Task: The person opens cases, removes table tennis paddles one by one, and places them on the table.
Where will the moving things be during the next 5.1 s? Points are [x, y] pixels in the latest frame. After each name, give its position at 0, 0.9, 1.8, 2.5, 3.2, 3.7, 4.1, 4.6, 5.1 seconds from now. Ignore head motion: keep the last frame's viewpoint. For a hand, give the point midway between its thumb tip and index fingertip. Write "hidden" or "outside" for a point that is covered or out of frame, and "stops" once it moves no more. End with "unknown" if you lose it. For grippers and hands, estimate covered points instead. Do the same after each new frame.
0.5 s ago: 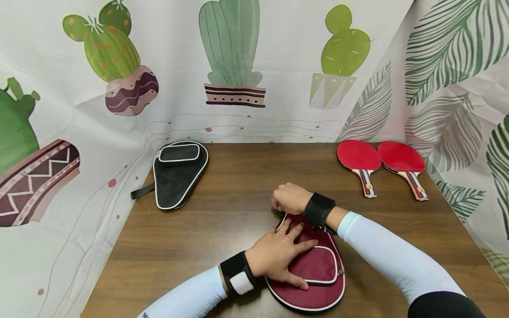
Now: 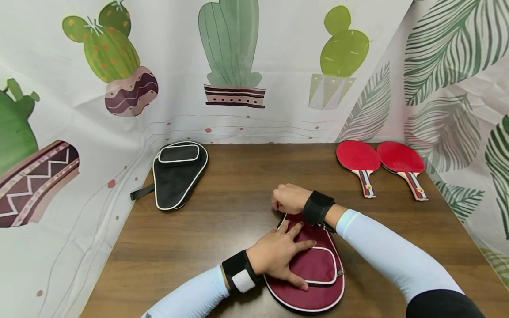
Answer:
right hand: [275, 209] [278, 204] [285, 195] [293, 191] [304, 193] [311, 197] [314, 200] [317, 204] [297, 204]

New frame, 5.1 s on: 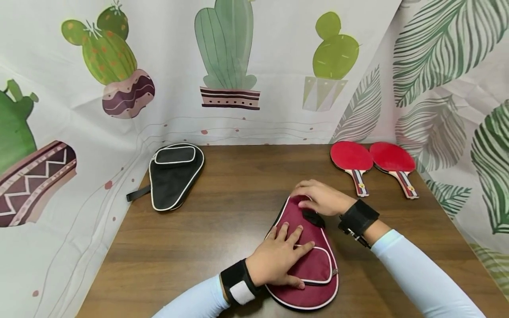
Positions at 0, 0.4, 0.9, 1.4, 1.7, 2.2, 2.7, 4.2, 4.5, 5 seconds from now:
maroon paddle case with black lining: [302, 255] [301, 254] [291, 251] [284, 246] [283, 243] [283, 240] [283, 239] [285, 223] stops
left hand: [306, 264] [324, 285] [306, 287] [281, 276] [274, 270] [298, 253] [292, 254] [287, 236] [313, 246] [328, 237]
right hand: [292, 203] [286, 223] [288, 218] [291, 215] [292, 215] [289, 220] [294, 220] [290, 203] [271, 204] [262, 213]

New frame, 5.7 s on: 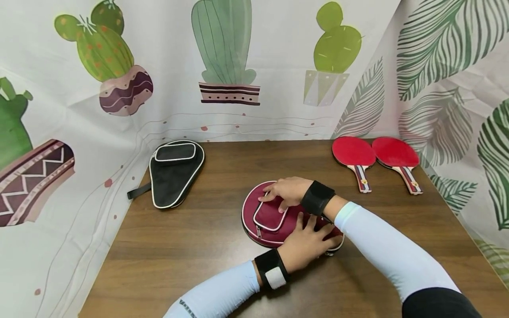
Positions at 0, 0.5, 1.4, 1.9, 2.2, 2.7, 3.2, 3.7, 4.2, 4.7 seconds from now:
maroon paddle case with black lining: [286, 218] [288, 218] [278, 217] [277, 218] [277, 218] [277, 218] [277, 218] [277, 215] [273, 212] [269, 212]
left hand: [328, 243] [316, 253] [276, 259] [269, 263] [280, 271] [299, 252] [295, 242] [288, 233] [285, 230] [278, 228]
right hand: [265, 205] [272, 198] [271, 192] [274, 193] [275, 192] [285, 192] [291, 195] [307, 181] [290, 203] [284, 209]

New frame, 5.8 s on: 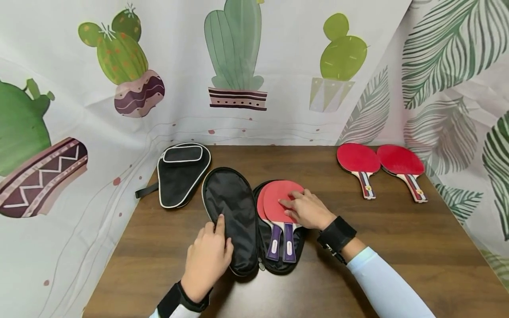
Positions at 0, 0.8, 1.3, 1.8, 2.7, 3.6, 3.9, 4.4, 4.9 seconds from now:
red paddle with purple handle: [286, 209] [286, 209] [286, 209] [286, 209] [284, 208] [284, 210] [290, 211] [323, 198] [386, 192]
left hand: [223, 226] [214, 237] [231, 225] [253, 220] stops
right hand: [279, 208] [279, 208] [279, 208] [279, 208] [275, 225] [280, 225] [291, 225] [317, 213] [368, 206]

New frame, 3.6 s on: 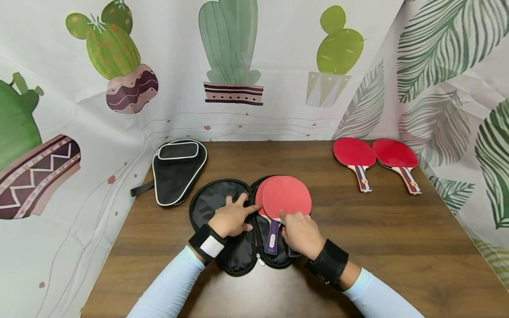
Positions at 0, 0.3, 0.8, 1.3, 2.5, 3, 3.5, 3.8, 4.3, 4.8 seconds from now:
red paddle with purple handle: [287, 204] [292, 204] [321, 189] [380, 181] [449, 225] [450, 227] [450, 229] [447, 229] [443, 235] [443, 235]
right hand: [279, 221] [290, 220] [316, 207] [366, 199] [436, 239] [437, 241] [436, 243] [435, 243] [392, 201] [298, 198]

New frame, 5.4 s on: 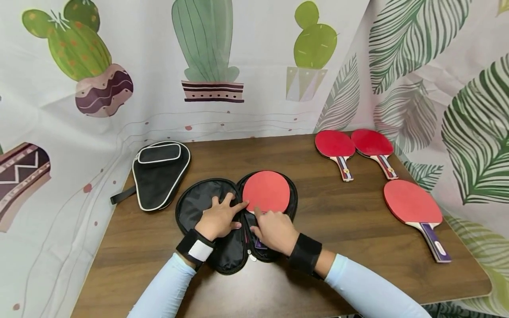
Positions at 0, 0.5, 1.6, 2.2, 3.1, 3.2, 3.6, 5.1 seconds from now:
red paddle with purple handle: [266, 200] [268, 199] [290, 183] [331, 191] [360, 205] [361, 206] [365, 212] [368, 211]
right hand: [250, 218] [257, 222] [285, 202] [327, 207] [357, 222] [357, 224] [361, 227] [362, 220]

